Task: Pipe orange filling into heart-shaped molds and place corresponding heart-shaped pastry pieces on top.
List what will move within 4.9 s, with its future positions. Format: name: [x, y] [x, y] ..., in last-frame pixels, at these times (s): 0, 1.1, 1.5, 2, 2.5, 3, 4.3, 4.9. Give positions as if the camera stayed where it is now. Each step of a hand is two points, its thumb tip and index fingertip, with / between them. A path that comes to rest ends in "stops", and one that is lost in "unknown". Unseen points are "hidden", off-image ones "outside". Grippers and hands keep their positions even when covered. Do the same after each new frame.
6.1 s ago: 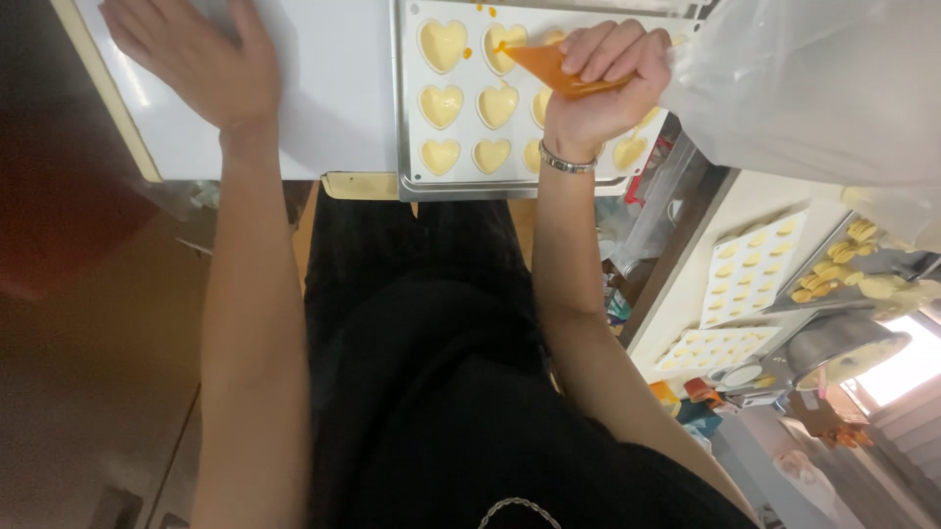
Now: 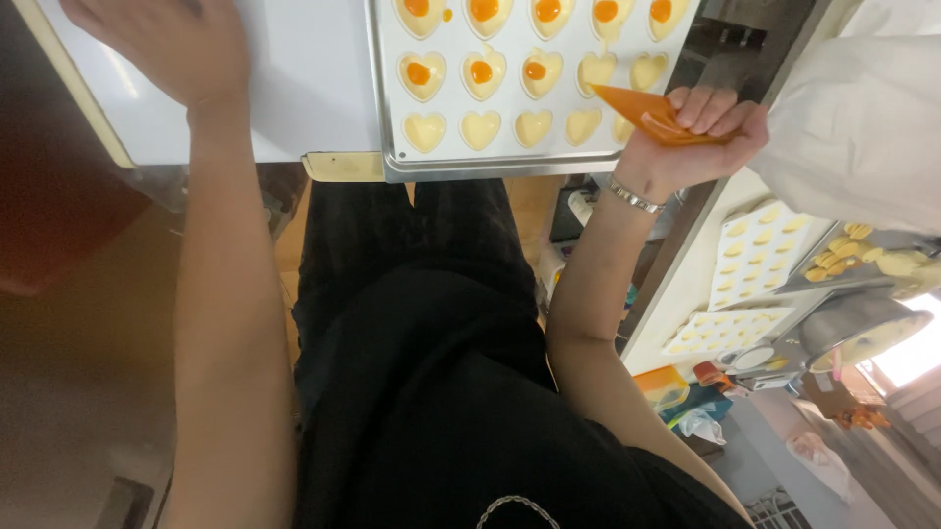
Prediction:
clear piping bag with orange filling: [657, 116] [674, 116] [693, 108] [692, 105] [676, 162] [666, 154] [634, 131] [641, 141]
right hand: [765, 112]/[723, 137] [790, 124]/[740, 135] [803, 120]/[760, 127] [798, 117]/[749, 123] [768, 176]/[726, 189] [757, 164]/[720, 179] [722, 117]/[689, 138] [728, 122]/[699, 145]

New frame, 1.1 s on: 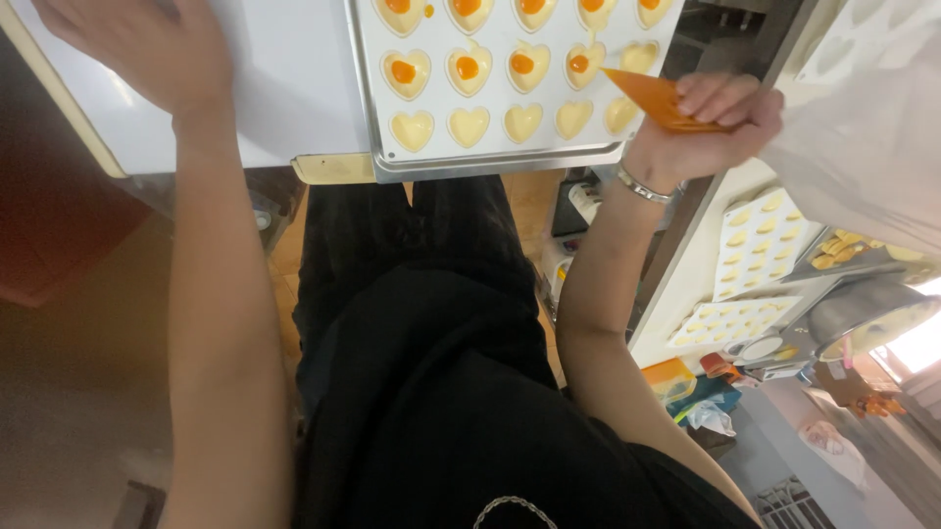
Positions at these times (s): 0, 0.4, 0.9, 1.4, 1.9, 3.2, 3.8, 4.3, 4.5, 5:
clear piping bag with orange filling: [665, 103] [684, 95] [683, 91] [670, 151] [658, 142] [625, 120] [631, 130] [638, 127] [585, 131] [575, 126]
right hand: [784, 107]/[733, 120] [798, 102]/[753, 111] [793, 100]/[743, 108] [765, 162]/[722, 176] [752, 150]/[715, 166] [715, 102]/[681, 125] [719, 107]/[691, 132] [730, 111]/[699, 137] [668, 98]/[648, 125] [658, 91]/[630, 115]

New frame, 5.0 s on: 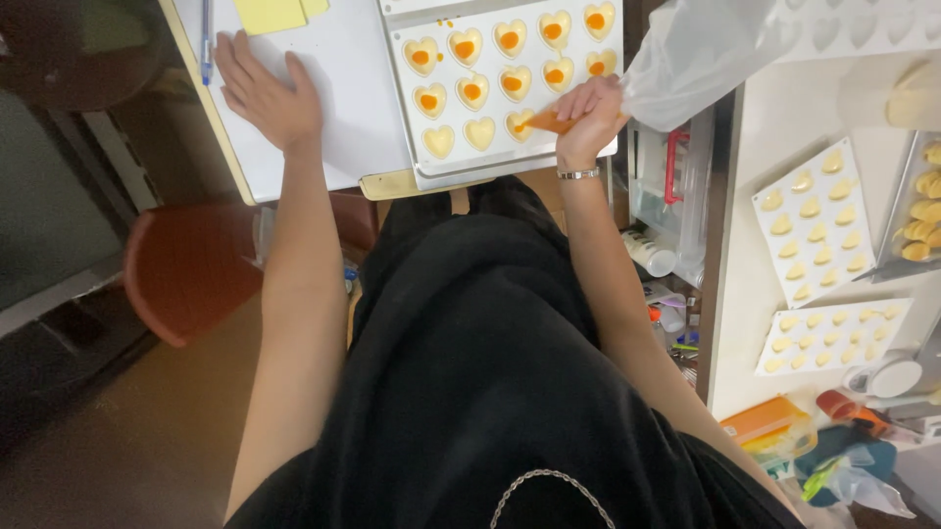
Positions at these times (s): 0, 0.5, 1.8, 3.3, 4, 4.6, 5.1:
clear piping bag with orange filling: [554, 119] [552, 122] [504, 129] [458, 137] [698, 123] [653, 75] [650, 75]
right hand: [609, 78]/[594, 102] [605, 83]/[588, 111] [554, 78]/[537, 111] [492, 83]/[484, 117] [752, 100]/[734, 126] [729, 55]/[705, 80] [728, 52]/[700, 78]

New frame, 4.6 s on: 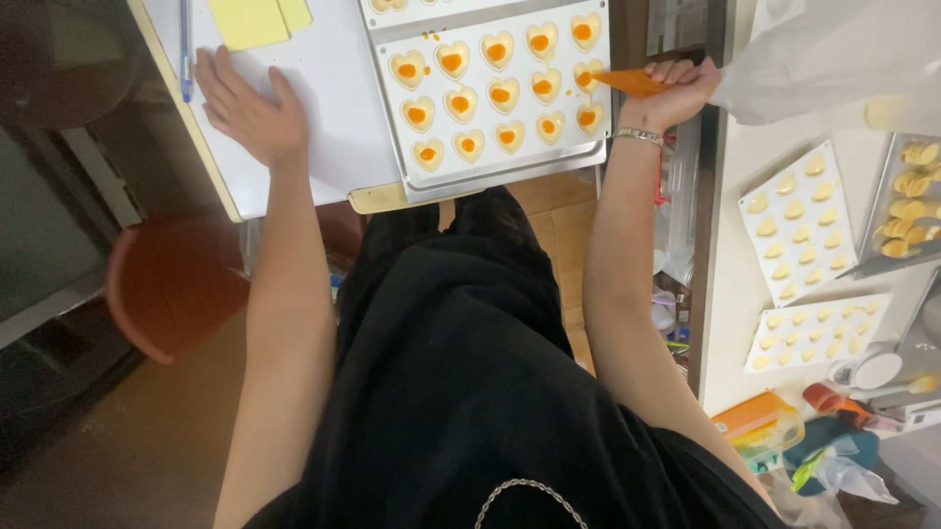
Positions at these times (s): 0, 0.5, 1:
clear piping bag with orange filling: [638, 82] [635, 83] [664, 84]

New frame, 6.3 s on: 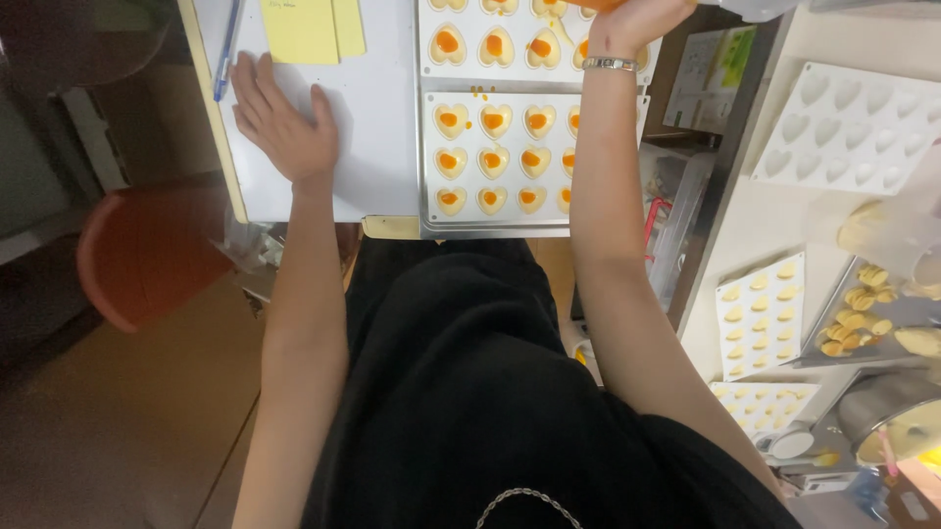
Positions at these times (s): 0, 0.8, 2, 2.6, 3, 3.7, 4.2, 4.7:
clear piping bag with orange filling: hidden [627, 27] [579, 58] [495, 125] [493, 126] [506, 164] [502, 169] [570, 180]
left hand: [312, 87]/[260, 53] [310, 84]/[258, 49] [322, 92]/[270, 57] [325, 94]/[271, 58] [326, 93]/[271, 57] [329, 92]/[272, 54] [330, 89]/[274, 54] [331, 84]/[274, 45]

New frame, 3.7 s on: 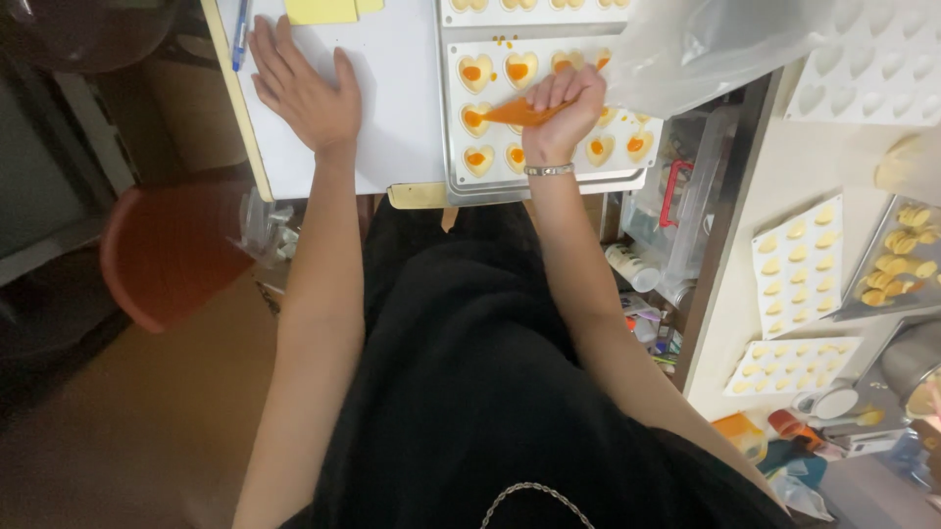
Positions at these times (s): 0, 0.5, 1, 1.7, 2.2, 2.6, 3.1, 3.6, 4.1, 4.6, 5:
clear piping bag with orange filling: [523, 112] [519, 116] [591, 120] [793, 267] [800, 409] [783, 473] [759, 496] [797, 502] [925, 516] outside outside
right hand: [591, 66]/[578, 98] [583, 73]/[567, 104] [669, 90]/[647, 121] [858, 287]/[824, 299] [834, 448]/[808, 446] [803, 506]/[787, 504] [769, 525]/[759, 521] outside/[798, 526] [895, 522]/[880, 517] [939, 478]/[923, 472] outside

